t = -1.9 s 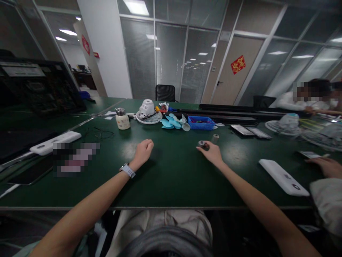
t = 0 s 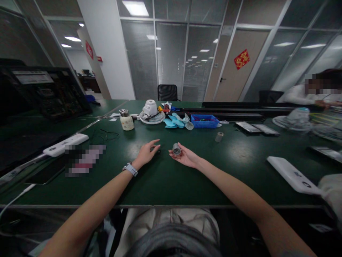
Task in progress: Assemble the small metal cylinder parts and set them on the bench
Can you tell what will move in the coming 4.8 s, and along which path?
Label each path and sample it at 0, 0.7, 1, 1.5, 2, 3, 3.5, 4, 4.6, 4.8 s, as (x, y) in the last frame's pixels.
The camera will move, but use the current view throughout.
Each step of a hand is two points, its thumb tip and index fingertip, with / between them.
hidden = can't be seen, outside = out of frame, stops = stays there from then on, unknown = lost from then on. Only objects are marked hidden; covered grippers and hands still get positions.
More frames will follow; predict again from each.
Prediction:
silver metal cylinder: (177, 150) (174, 149) (173, 149) (180, 145) (236, 141) (230, 143) stops
tiny dark metal screw: (159, 151) (159, 151) (159, 151) (159, 151) (159, 151) (157, 153) (222, 134) hidden hidden hidden
left hand: (160, 147)/(160, 140) (160, 147)/(160, 141) (160, 147)/(160, 141) (159, 146)/(159, 141) (159, 145)/(158, 141) (153, 142)/(154, 139) (155, 143)/(156, 141) stops
right hand: (178, 143)/(172, 148) (172, 154)/(174, 146) (171, 155)/(171, 145) (182, 144)/(179, 143) (230, 142)/(234, 139) (157, 153)/(158, 152) (225, 135)/(224, 134) (232, 138)/(231, 136) (220, 134)/(226, 134) (217, 135)/(224, 136)

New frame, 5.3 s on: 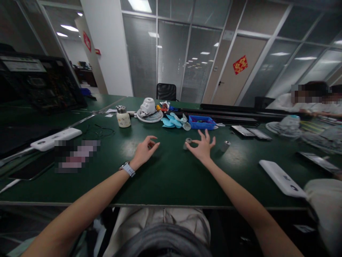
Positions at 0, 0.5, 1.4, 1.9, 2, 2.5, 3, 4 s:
silver metal cylinder: (187, 143) (167, 151) (170, 152) (175, 148) stops
left hand: (159, 144)/(157, 139) (167, 149)/(164, 141) (158, 151)/(154, 139) (157, 144)/(155, 140) (157, 144)/(156, 140) (150, 143)/(155, 146) (148, 144)/(151, 151) (148, 145)/(148, 152)
right hand: (188, 143)/(191, 144) (164, 156)/(166, 151) (167, 156)/(172, 153) (176, 145)/(172, 145) (178, 145)/(173, 145) (178, 145)/(173, 145) (179, 144)/(174, 145) (177, 146)/(174, 146)

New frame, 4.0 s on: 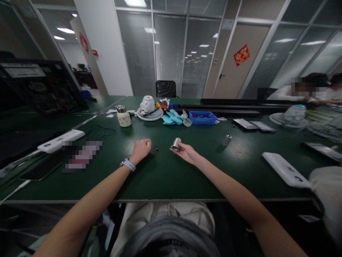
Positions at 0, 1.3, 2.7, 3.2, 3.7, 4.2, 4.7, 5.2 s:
silver metal cylinder: (227, 140) hidden hidden hidden hidden (222, 136) (168, 146) (167, 147)
silver metal cylinder: (176, 144) (213, 130) (215, 134) stops
tiny dark metal screw: (157, 149) (157, 149) (211, 124) hidden hidden hidden hidden hidden
left hand: (149, 142)/(150, 149) (150, 144)/(152, 148) (150, 145)/(153, 149) (150, 145)/(153, 149) (150, 145)/(153, 149) (151, 144)/(154, 148) (167, 146)/(166, 140) (160, 141)/(156, 137)
right hand: (178, 142)/(175, 142) (211, 129)/(214, 128) (213, 123)/(213, 124) (219, 127)/(219, 129) (219, 130)/(222, 128) (212, 141)/(214, 137) (162, 152)/(162, 142) (162, 154)/(166, 147)

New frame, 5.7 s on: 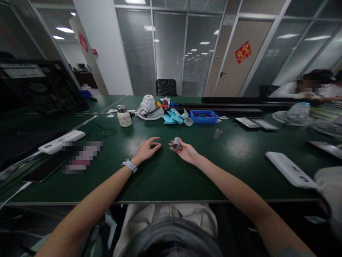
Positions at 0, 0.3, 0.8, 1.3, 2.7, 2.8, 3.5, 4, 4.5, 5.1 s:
silver metal cylinder: (176, 143) (177, 143) (179, 143) (173, 144) (225, 137) (228, 136) stops
tiny dark metal screw: hidden hidden (159, 150) (159, 150) (159, 150) (159, 150) (210, 129) (229, 132) hidden hidden
left hand: (161, 146)/(160, 139) (157, 143)/(159, 140) (150, 141)/(154, 145) (153, 140)/(152, 145) (149, 142)/(154, 148) (150, 142)/(154, 149) (150, 144)/(152, 151) (151, 144)/(153, 150) stops
right hand: (179, 140)/(172, 140) (180, 139)/(173, 140) (181, 137)/(174, 141) (172, 149)/(173, 140) (222, 128)/(233, 121) (198, 129)/(200, 124) (211, 128)/(211, 128) (232, 131)/(233, 131) (231, 130)/(232, 130) (215, 131)/(221, 131)

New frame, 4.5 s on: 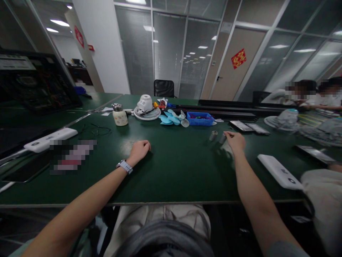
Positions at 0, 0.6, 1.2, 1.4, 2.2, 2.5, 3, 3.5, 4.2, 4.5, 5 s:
silver metal cylinder: (213, 136) (213, 135) (166, 147) (164, 149) (170, 148) (171, 145) (177, 145) (177, 147) (178, 147) (175, 146) (169, 149)
left hand: (148, 145)/(150, 150) (148, 144)/(150, 149) (164, 147)/(162, 137) (165, 148)/(162, 138) (157, 150)/(155, 142) (157, 145)/(155, 139) (150, 139)/(150, 142) (147, 141)/(147, 143) (145, 144)/(150, 142) (144, 144)/(149, 144) (145, 145)/(149, 147)
right hand: (226, 133)/(227, 133) (211, 133)/(216, 133) (163, 149)/(164, 144) (161, 155)/(162, 147) (167, 152)/(168, 143) (174, 142)/(171, 142) (178, 139)/(173, 141) (178, 141)/(173, 142) (178, 140)/(174, 145) (177, 140)/(171, 143) (170, 154)/(167, 144)

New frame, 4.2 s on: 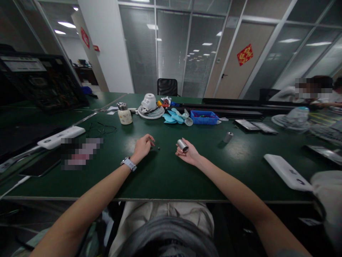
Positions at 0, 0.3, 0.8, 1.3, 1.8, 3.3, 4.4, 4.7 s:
silver metal cylinder: (182, 146) (179, 145) (174, 147) (186, 137) (218, 133) stops
left hand: (149, 142)/(154, 141) (148, 143)/(153, 142) (149, 143)/(153, 145) (149, 144)/(150, 147) stops
right hand: (182, 139)/(178, 143) (180, 138)/(175, 141) (174, 152)/(171, 143) (183, 141)/(186, 132) (215, 134)/(221, 129) (221, 127)/(221, 128) (222, 135)/(229, 130) (224, 138)/(232, 134)

